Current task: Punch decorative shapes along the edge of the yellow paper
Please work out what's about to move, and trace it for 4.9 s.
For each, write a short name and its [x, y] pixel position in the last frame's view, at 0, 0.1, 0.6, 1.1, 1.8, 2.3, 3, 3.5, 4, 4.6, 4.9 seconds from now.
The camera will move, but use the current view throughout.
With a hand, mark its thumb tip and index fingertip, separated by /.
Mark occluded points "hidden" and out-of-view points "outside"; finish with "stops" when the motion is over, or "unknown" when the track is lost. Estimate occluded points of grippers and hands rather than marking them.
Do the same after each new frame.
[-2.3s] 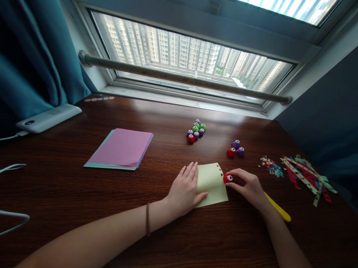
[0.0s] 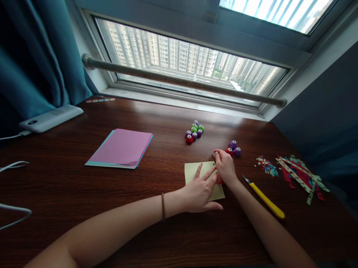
red craft punch: [219, 179] hidden hidden hidden hidden [221, 180] [225, 173] [229, 164] [232, 160] stops
left hand: [226, 210]/[223, 176] [226, 210]/[223, 179] [224, 210]/[222, 180] [224, 211]/[221, 180] [224, 211]/[221, 179] [223, 209]/[226, 177] [213, 193]/[220, 170] [213, 194]/[220, 174] [213, 193]/[221, 171] stops
right hand: [218, 152]/[214, 152] [217, 154]/[214, 152] [217, 156]/[215, 154] [217, 157]/[215, 154] [216, 158]/[213, 154] [224, 154]/[220, 152] [225, 178]/[224, 172] [228, 165]/[230, 162] [224, 175]/[222, 170] [224, 175]/[223, 171] [225, 178]/[223, 175]

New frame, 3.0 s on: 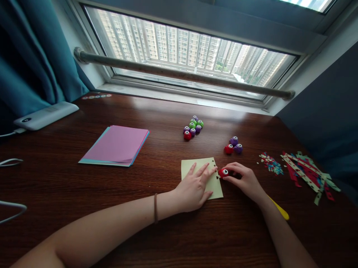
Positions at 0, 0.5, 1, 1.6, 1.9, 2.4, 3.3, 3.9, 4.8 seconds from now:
pale yellow paper sheet: [200, 176] [200, 176] [201, 178] [201, 180] [201, 179] [203, 168] stops
red craft punch: [223, 172] [229, 162] [232, 160] stops
left hand: [210, 192]/[218, 169] [211, 193]/[218, 172] [211, 193]/[218, 169] [211, 193]/[218, 169] [212, 193]/[217, 168] [218, 196]/[218, 181] [215, 190]/[214, 202] [215, 193]/[213, 205] [215, 193]/[214, 205]
right hand: [224, 176]/[223, 171] [228, 162]/[229, 159] [223, 173]/[221, 168] [222, 173]/[222, 169] [223, 177]/[221, 173] [221, 178]/[220, 176] [219, 199]/[220, 199] [217, 195]/[219, 198] [217, 193]/[215, 194]

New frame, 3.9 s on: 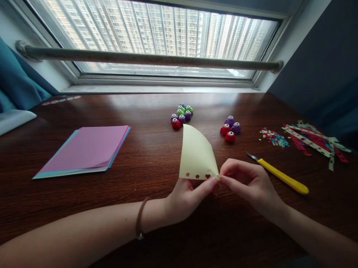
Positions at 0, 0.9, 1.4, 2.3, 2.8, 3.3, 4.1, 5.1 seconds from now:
pale yellow paper sheet: [197, 155] [198, 153] [203, 160] [205, 156] [199, 162] [196, 164] [195, 163] [199, 162]
left hand: [216, 178]/[217, 195] [216, 177]/[218, 194] [216, 179]/[215, 192] [214, 174]/[215, 182] outside/[239, 260] [233, 219]/[228, 188] [234, 220]/[230, 187] [197, 184]/[190, 154]
right hand: [220, 180]/[222, 183] [219, 177]/[217, 179] [237, 152]/[236, 153] [217, 194]/[214, 171] [216, 162]/[217, 159] [225, 147]/[223, 138] [269, 130]/[266, 128] [203, 136]/[197, 136]

